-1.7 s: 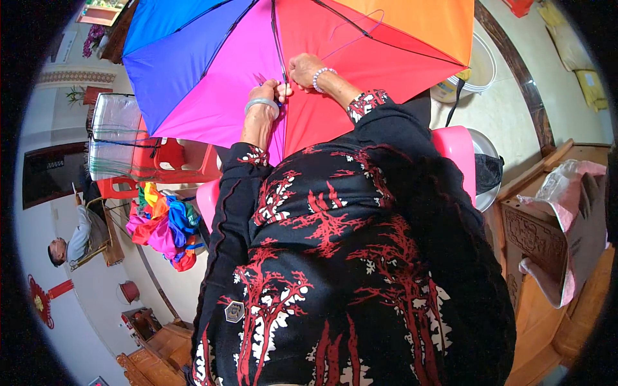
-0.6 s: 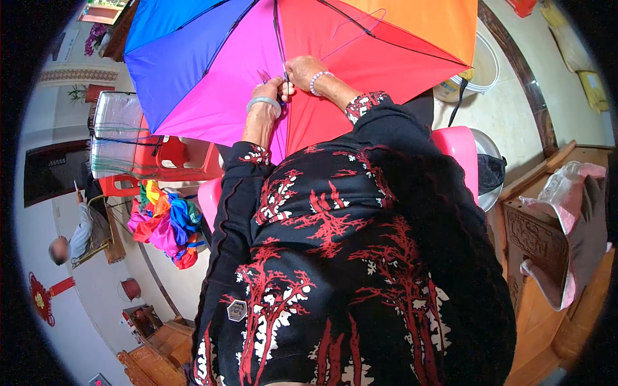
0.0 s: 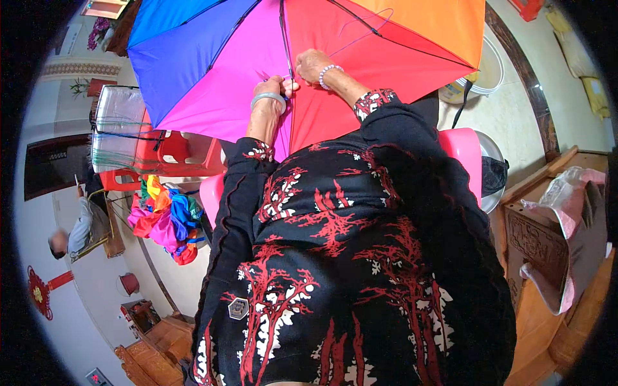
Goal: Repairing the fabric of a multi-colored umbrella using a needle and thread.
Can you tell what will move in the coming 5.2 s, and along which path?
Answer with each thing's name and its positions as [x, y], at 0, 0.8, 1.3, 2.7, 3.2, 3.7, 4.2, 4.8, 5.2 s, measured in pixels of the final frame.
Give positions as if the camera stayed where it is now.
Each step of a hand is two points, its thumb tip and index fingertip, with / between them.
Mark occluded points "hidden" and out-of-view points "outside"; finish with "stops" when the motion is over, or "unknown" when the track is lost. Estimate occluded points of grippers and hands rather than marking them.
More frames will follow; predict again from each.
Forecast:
rainbow-colored umbrella: [297, 35] [297, 34] [296, 34] [300, 19] [309, 33] [306, 38] [309, 37] [304, 40] [303, 40]
small blue thread snips: [265, 77] [263, 77] [271, 73] [289, 70] [283, 70] [277, 74] stops
needle with purple thread: [342, 48] [342, 48] [341, 47] [322, 45] [357, 52] [353, 59] stops
left hand: [279, 77]/[283, 79] [278, 76]/[283, 79] [286, 73]/[291, 77] [299, 70]/[305, 76] [294, 74]/[301, 79] [293, 73]/[299, 77] [288, 75]/[294, 77] stops
right hand: [299, 68]/[303, 72] [298, 68]/[298, 72] [296, 68]/[296, 68] [322, 37]/[325, 39] [311, 65]/[312, 63] [306, 70]/[305, 69] [301, 71]/[302, 68] [309, 75]/[310, 68] [309, 68]/[311, 68]

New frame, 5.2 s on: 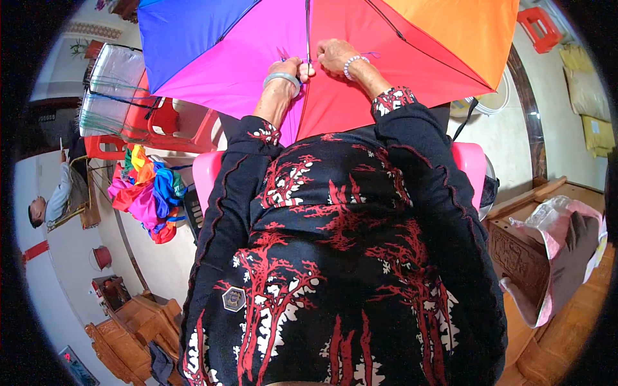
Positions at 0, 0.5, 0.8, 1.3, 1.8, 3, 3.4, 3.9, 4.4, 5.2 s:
rainbow-colored umbrella: [322, 27] [323, 27] [322, 27] [323, 28] [323, 23] [322, 3] stops
small blue thread snips: [284, 55] [282, 56] [284, 56] [286, 56] [289, 56] [290, 52] [294, 53] [295, 53] [303, 51] [313, 52]
needle with purple thread: [367, 53] [368, 54] [368, 54] [362, 52] [317, 59] [328, 55] [321, 53] [321, 58] [330, 51] [355, 2]
left hand: [297, 59]/[301, 62] [296, 59]/[300, 63] [298, 58]/[303, 62] [303, 58]/[308, 62] [306, 58]/[309, 64] [306, 56]/[310, 63] [309, 56]/[311, 62] [312, 56]/[315, 62] [322, 58]/[318, 66] [324, 63]/[310, 62]
right hand: [322, 56]/[324, 57] [322, 55]/[323, 57] [321, 55]/[322, 56] [313, 55]/[315, 54] [315, 55]/[321, 56] [332, 47]/[335, 52] [325, 46]/[329, 51] [324, 54]/[325, 55] [334, 44]/[335, 45] outside

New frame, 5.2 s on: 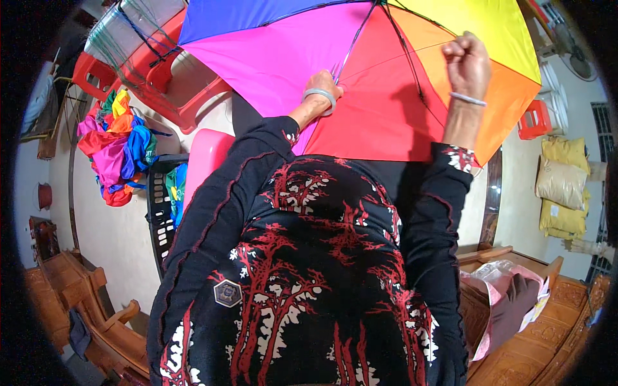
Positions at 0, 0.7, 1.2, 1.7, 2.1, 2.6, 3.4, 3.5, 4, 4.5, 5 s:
rainbow-colored umbrella: [369, 39] [370, 33] [370, 28] [376, 11] [377, 5] [375, 8] [374, 19] [373, 20] [372, 28] stops
small blue thread snips: [335, 74] [330, 73] [325, 72] [328, 78] [344, 78] [344, 81] [320, 61] [319, 62] [317, 60] [319, 60] [323, 65]
needle with purple thread: [406, 55] [445, 83] [449, 85] [462, 89] [469, 92] [460, 86] [390, 92] [388, 94] [380, 92] [378, 92] [343, 85]
left hand: [340, 89]/[327, 82] [336, 86]/[332, 92] [329, 83]/[324, 85] [328, 84]/[321, 82] [342, 83]/[337, 79] [345, 84]/[340, 83] [334, 67]/[333, 72] [334, 68]/[332, 72] [332, 65]/[330, 70] [328, 67]/[326, 71] [329, 70]/[326, 74]
right hand: [469, 35]/[469, 42] [555, 101]/[554, 116] [557, 109]/[555, 121] [555, 111]/[552, 109] [560, 119]/[558, 115] [552, 107]/[549, 104] [350, 96]/[349, 95] [349, 97]/[348, 98] [339, 82]/[337, 78] [331, 82]/[331, 81] [361, 69]/[359, 69]

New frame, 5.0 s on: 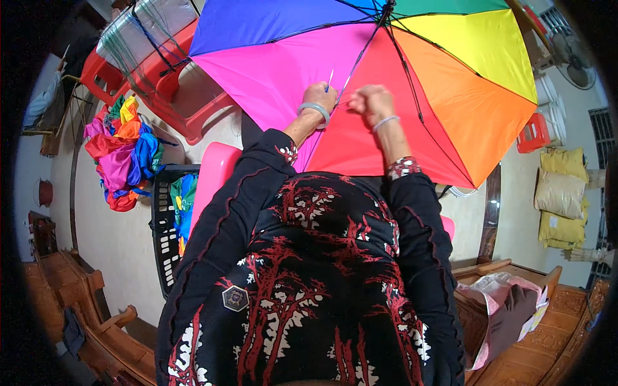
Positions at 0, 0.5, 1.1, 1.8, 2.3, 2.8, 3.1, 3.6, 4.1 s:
small blue thread snips: [328, 84] [333, 87] [335, 89] [346, 90] [327, 73] [323, 73] [321, 73] [316, 77] [319, 78]
needle with purple thread: [348, 104] [381, 98] [358, 100] [384, 94] [374, 95] [382, 98] [378, 99] [376, 100] [340, 99]
left hand: [334, 90]/[331, 93] [335, 94]/[331, 95] [336, 97]/[327, 96] [349, 95]/[343, 89] [340, 83]/[337, 88] [336, 81]/[334, 87] stops
right hand: [365, 89]/[363, 89] [412, 68]/[410, 68] [367, 97]/[370, 96] [400, 79]/[404, 84] [388, 84]/[387, 86] [340, 99]/[342, 97] [334, 96]/[334, 98] [335, 97]/[335, 97] [350, 89]/[351, 89]

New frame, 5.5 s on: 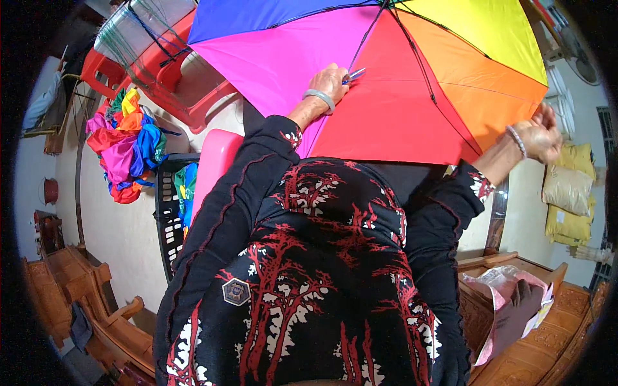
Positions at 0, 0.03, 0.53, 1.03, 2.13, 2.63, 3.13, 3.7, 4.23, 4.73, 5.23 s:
rainbow-colored umbrella: [377, 41] [377, 41] [376, 41] [374, 44] [378, 41] [377, 24] [382, 14] [383, 10] [381, 14] [399, 34] [380, 14]
small blue thread snips: [354, 75] [355, 76] [332, 64] [342, 78] [339, 75] [339, 87] [340, 89] [341, 88] [341, 91] [300, 53] [318, 21]
needle with purple thread: [454, 86] [454, 86] [354, 87] [396, 99] [401, 100] [398, 98] [399, 100] [394, 99] [383, 97] [441, 107] [399, 96]
left hand: [346, 83]/[343, 79] [345, 82]/[342, 79] [336, 69]/[335, 73] [339, 88]/[332, 81] [338, 85]/[325, 81] [330, 84]/[327, 85] [331, 86]/[328, 89] [334, 88]/[329, 90] [332, 101]/[325, 95] [283, 61]/[282, 56] [332, 28]/[325, 31]
right hand: [543, 107]/[544, 109] [547, 110]/[547, 112] [366, 71]/[367, 69] [349, 86]/[353, 83] [354, 87]/[358, 88] [352, 86]/[355, 86] [352, 86]/[355, 87] [347, 86]/[351, 86] [416, 54]/[411, 55] [527, 116]/[528, 113] [448, 116]/[448, 116]

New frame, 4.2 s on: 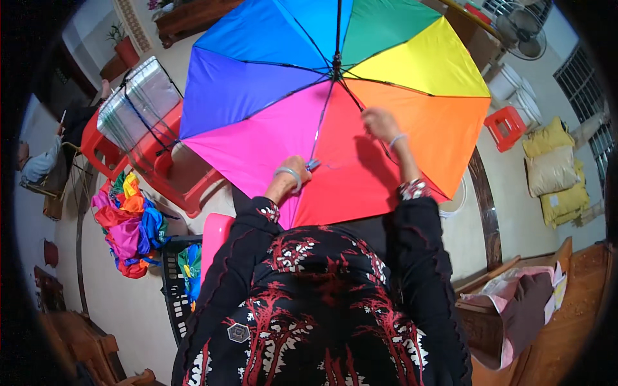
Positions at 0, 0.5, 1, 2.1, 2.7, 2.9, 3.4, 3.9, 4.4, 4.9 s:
rainbow-colored umbrella: [334, 87] [348, 104] [329, 91] [323, 86] [323, 92] [324, 93] [325, 100] [326, 105] [321, 121] [328, 125]
small blue thread snips: [313, 165] [273, 136] [281, 110] hidden [295, 142] [310, 149] [314, 148] [312, 152] [296, 152] [295, 151]
needle with purple thread: [348, 162] [398, 157] [359, 158] [345, 158] [348, 161] [355, 169] [389, 158] [420, 149] [387, 167] [392, 168]
left hand: [307, 175]/[300, 171] [261, 146]/[259, 141] [292, 114]/[288, 117] outside [292, 148]/[286, 146] [308, 158]/[300, 158] [311, 160]/[304, 158] [302, 158]/[298, 157] [300, 160]/[296, 164] [303, 159]/[305, 166]
right hand: [367, 116]/[364, 118] [474, 132]/[474, 129] [404, 163]/[405, 162] [404, 167]/[404, 170] [401, 169]/[401, 172] [400, 172]/[400, 174] [569, 124]/[566, 122] [359, 111]/[357, 112] [320, 149]/[322, 151] [323, 151]/[325, 150]

